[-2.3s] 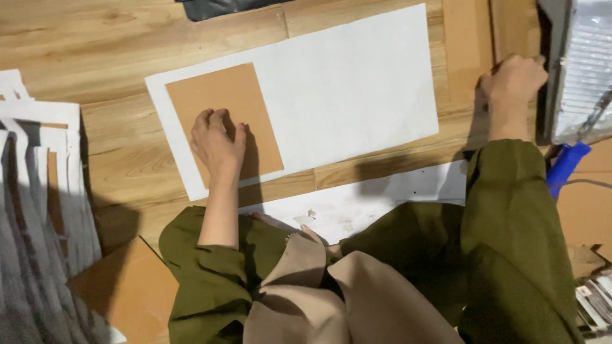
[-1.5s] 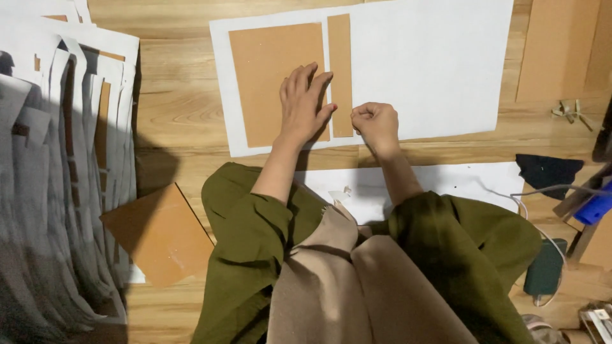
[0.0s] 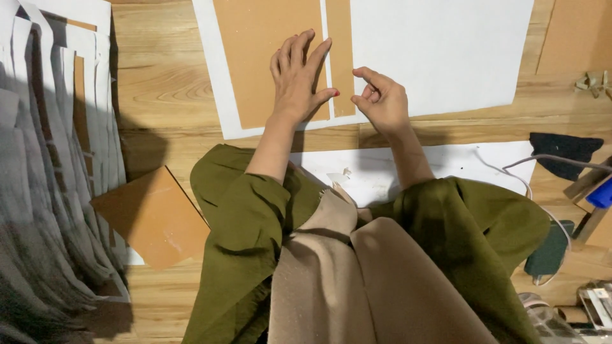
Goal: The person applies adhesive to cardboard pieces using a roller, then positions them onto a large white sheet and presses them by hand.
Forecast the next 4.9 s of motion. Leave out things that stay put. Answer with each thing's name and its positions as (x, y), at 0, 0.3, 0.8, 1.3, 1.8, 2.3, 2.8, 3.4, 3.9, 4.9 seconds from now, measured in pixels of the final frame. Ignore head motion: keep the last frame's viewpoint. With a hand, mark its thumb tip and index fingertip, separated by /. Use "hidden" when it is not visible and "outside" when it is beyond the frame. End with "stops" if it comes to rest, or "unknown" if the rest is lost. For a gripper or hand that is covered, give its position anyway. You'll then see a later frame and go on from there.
narrow cardboard strip: (340, 50) (340, 50) (340, 50) (340, 50) (328, 41) stops
narrow cardboard strip: hidden hidden hidden hidden hidden outside outside (364, 43) (358, 38) (357, 38)
left hand: (337, 93)/(328, 41) (337, 94)/(328, 43) (337, 96)/(329, 44) (336, 96)/(330, 45) (331, 97)/(324, 46) (338, 87)/(329, 34) (335, 93)/(324, 45) (349, 93)/(344, 41) stops
right hand: (356, 97)/(354, 74) (356, 98)/(353, 76) (356, 100)/(353, 78) (355, 100)/(353, 77) (398, 66)/(404, 48) outside outside (376, 83)/(374, 87) (374, 80)/(376, 72) (368, 80)/(371, 64)

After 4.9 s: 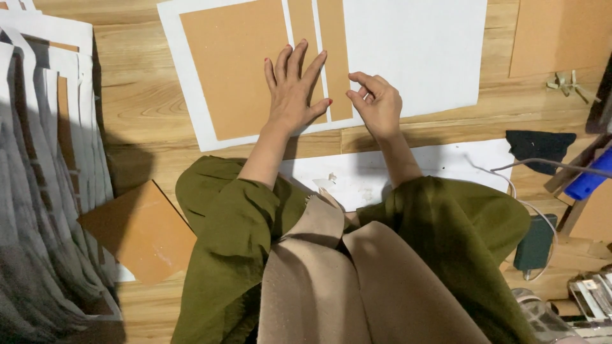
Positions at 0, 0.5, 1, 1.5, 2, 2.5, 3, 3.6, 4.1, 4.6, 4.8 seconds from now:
narrow cardboard strip: (335, 54) (334, 55) (334, 56) (333, 58) (336, 61) (316, 60) stops
brown cardboard panel with glue marks: (140, 231) (140, 231) (140, 231) (140, 231) (140, 231) (140, 231) (154, 223) (17, 240) (311, 101) (460, 38) (432, 34)
left hand: (329, 102)/(324, 54) (331, 103)/(325, 54) (330, 103)/(324, 54) (330, 103)/(324, 54) (331, 104)/(325, 56) (135, 143)/(140, 122) (126, 218)/(128, 236) (4, 268)/(8, 262) (310, 97)/(313, 90) (428, 83)/(432, 83) (442, 103)/(451, 93)
right hand: (350, 92)/(351, 77) (351, 92)/(351, 76) (351, 92)/(350, 77) (350, 93)/(349, 78) (354, 96)/(351, 80) (370, 94)/(373, 69) (371, 96)/(375, 67) (334, 93)/(324, 74) (310, 93)/(318, 90) (441, 64)/(440, 75) (481, 54)/(471, 65)

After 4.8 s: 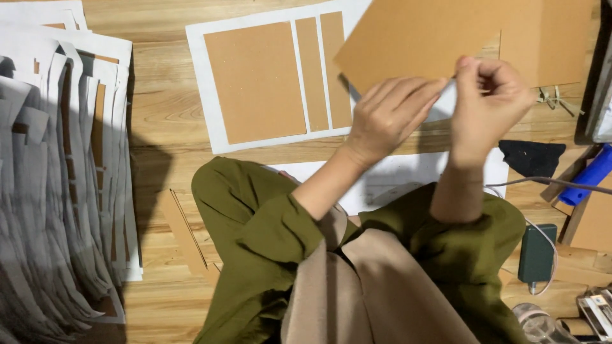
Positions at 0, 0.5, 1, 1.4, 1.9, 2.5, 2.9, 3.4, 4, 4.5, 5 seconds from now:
brown cardboard panel with glue marks: (421, 33) (428, 55) (398, 68) (379, 67) (377, 63) (377, 64) (377, 64) (375, 63) (377, 58) stops
left hand: (433, 95)/(441, 85) (267, 115)/(256, 56) (294, 114)/(270, 47) (338, 111)/(333, 50) (338, 112)/(334, 50) (337, 112)/(335, 50) (338, 112)/(335, 49) (338, 111)/(334, 48) (349, 121)/(337, 53) (342, 120)/(335, 53) (342, 121)/(336, 54)
right hand: (467, 56)/(458, 65) (461, 66)/(466, 76) (439, 68)/(439, 76) (422, 64)/(423, 72) (418, 64)/(420, 64) (416, 65)/(420, 62) (417, 63)/(419, 61) (416, 61)/(419, 58) (423, 74)/(430, 52) (403, 107)/(419, 61) (401, 108)/(419, 60)

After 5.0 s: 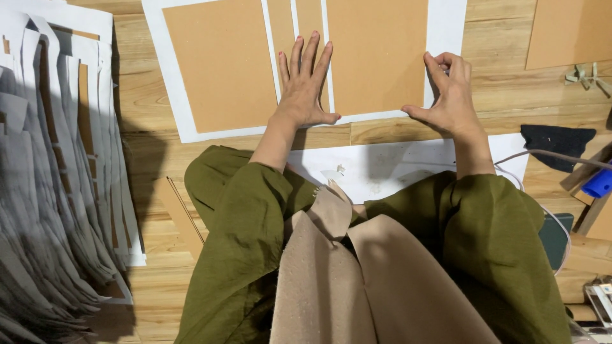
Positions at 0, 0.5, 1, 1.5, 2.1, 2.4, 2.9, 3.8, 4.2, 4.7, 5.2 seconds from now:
large white sheet: (309, 55) (309, 55) (309, 55) (309, 55) (308, 61) (314, 78) (310, 91) stops
brown cardboard panel: (222, 66) (222, 66) (222, 66) (222, 66) (220, 74) (227, 91) (225, 102) stops
narrow cardboard strip: (284, 51) (284, 51) (284, 51) (284, 51) (277, 67) (285, 83) (286, 95) stops
narrow cardboard strip: (312, 54) (312, 54) (312, 54) (312, 54) (308, 61) (315, 78) (311, 91) stops
brown cardboard panel with glue marks: (378, 48) (378, 48) (378, 47) (380, 50) (371, 53) (376, 71) (375, 84) stops
left hand: (337, 119)/(330, 44) (337, 119)/(330, 44) (337, 118)/(329, 45) (341, 117)/(331, 42) (280, 112)/(270, 42) (290, 128)/(276, 60) (289, 130)/(271, 55) (288, 119)/(284, 47) (297, 133)/(295, 57) (295, 117)/(279, 51) (257, 72)/(218, 40)
right hand: (403, 107)/(424, 54) (404, 106)/(425, 54) (404, 107)/(424, 53) (409, 104)/(427, 50) (341, 66)/(352, 29) (349, 89)/(363, 55) (304, 105)/(324, 64) (316, 76)/(340, 30) (303, 118)/(316, 75) (345, 98)/(373, 60) (381, 85)/(417, 56)

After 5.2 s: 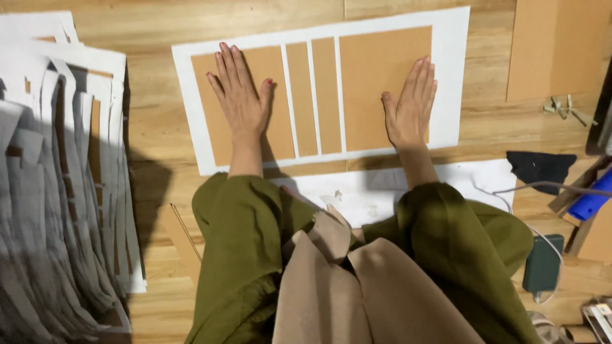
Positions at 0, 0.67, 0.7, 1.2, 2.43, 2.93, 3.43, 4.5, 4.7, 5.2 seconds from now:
large white sheet: (325, 96) (325, 96) (325, 96) (325, 96) (345, 90) (233, 27) outside hidden hidden hidden
brown cardboard panel: (245, 106) (245, 106) (245, 106) (245, 106) (260, 95) (65, 57) outside hidden hidden hidden
narrow cardboard strip: (302, 99) (302, 99) (302, 99) (302, 99) (320, 91) (202, 32) outside hidden hidden hidden
narrow cardboard strip: (327, 96) (327, 96) (327, 96) (327, 96) (344, 92) (236, 36) hidden hidden hidden hidden
brown cardboard panel with glue marks: (386, 90) (386, 90) (386, 90) (386, 90) (405, 89) (348, 12) hidden hidden hidden hidden
flat brown cardboard sheet: (557, 45) (557, 45) (557, 45) (557, 45) (557, 45) (557, 45) (557, 45) (557, 45) (539, 65) (466, 126)
small knotted ribbon scrap: (566, 109) (566, 109) (566, 109) (566, 109) (566, 109) (566, 109) (566, 109) (566, 109) (550, 128) (448, 179)
left hand: (269, 79)/(233, 50) (309, 91)/(279, 48) (309, 90)/(279, 48) (218, 104)/(164, 114) (241, 79)/(217, 77) outside outside outside (225, 162)/(191, 119) (341, 177)/(346, 143)
right hand: (388, 90)/(421, 63) (364, 95)/(394, 56) (367, 100)/(398, 67) (399, 112)/(432, 87) (448, 119)/(459, 112) (446, 50)/(507, 15) (71, 157)/(59, 45) (455, 112)/(487, 95) (479, 111)/(513, 100) (388, 192)/(408, 164)

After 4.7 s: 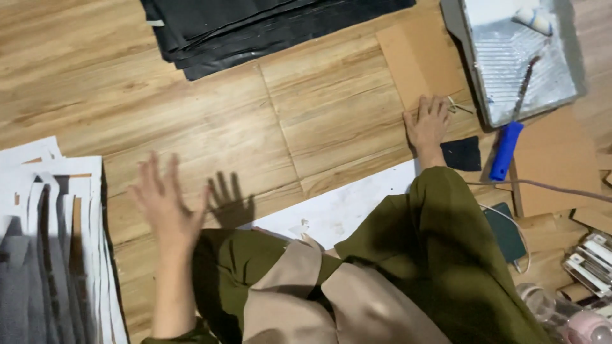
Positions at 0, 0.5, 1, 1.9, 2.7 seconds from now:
flat brown cardboard sheet: (419, 65) (383, 110) (367, 108) (367, 108) hidden
small knotted ribbon scrap: (453, 106) (397, 160) (374, 164) stops
stack of brown cardboard panels: (557, 162) (557, 162) (557, 162) hidden (340, 123)
left hand: (210, 189)/(176, 155) (315, 192)/(310, 163) (308, 187)/(301, 161) (372, 204)/(374, 186) (315, 137)/(302, 138)
right hand: (404, 113)/(424, 98) (353, 186)/(360, 159) outside/(610, 219) unknown

